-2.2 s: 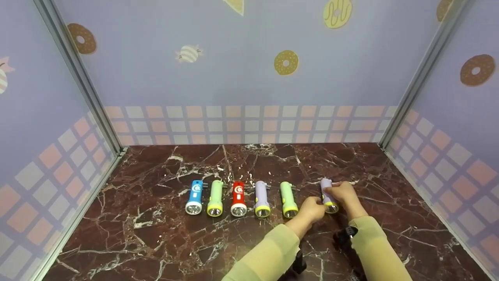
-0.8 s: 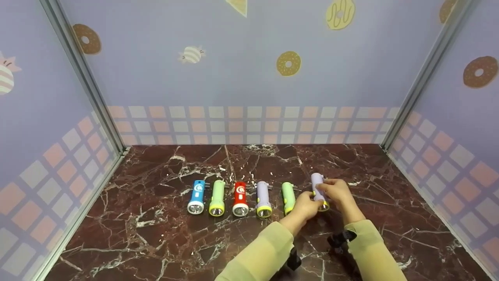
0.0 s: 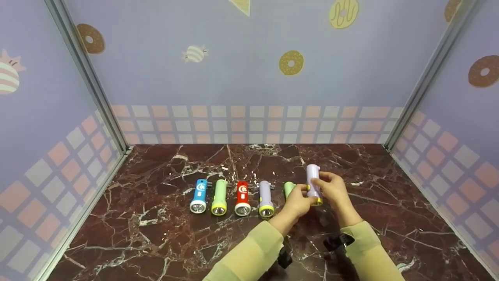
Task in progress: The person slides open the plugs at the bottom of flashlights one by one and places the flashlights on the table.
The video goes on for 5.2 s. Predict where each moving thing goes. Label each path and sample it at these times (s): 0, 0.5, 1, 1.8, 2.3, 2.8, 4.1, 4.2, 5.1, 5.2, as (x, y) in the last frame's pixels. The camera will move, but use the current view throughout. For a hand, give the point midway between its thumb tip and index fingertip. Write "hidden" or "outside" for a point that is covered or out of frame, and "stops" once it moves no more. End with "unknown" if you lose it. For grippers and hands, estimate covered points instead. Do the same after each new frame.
purple flashlight with yellow rim: (313, 184) (306, 184) (299, 186) (291, 192) (291, 193) (291, 194) (282, 202) stops
left hand: (310, 190) (301, 191) (294, 194) (287, 200) (286, 202) (286, 202) (275, 185) (275, 185) (277, 189) (276, 189)
right hand: (312, 174) (304, 173) (298, 176) (291, 182) (290, 184) (290, 186) (281, 193) stops

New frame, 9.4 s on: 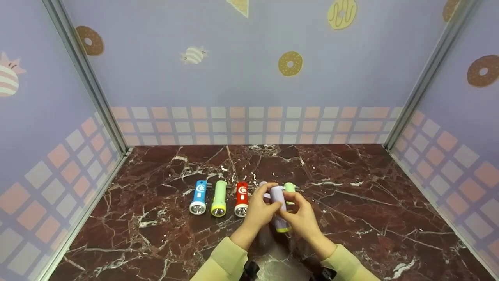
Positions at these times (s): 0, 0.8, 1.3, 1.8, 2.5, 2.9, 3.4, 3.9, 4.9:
purple flashlight with yellow rim: (279, 208) (279, 209) (278, 210) (278, 210) (277, 210) (277, 210) (278, 210) (280, 207) (291, 197)
right hand: (276, 199) (276, 199) (275, 200) (275, 200) (275, 200) (275, 200) (275, 201) (278, 198) (290, 188)

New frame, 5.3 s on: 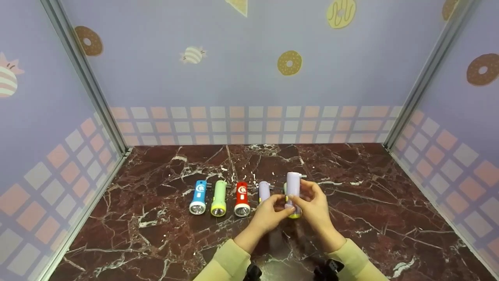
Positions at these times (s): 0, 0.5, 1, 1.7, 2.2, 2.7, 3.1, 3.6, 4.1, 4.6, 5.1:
purple flashlight with yellow rim: (293, 195) (295, 194) (295, 193) (303, 188) (313, 188) (317, 189) (319, 191) (320, 195) (318, 197) stops
left hand: (287, 200) (288, 200) (288, 199) (298, 196) (307, 195) (314, 197) (319, 201) (322, 206) stops
right hand: (292, 185) (294, 184) (295, 183) (302, 179) (311, 178) (316, 179) (317, 181) (317, 184) (315, 186) stops

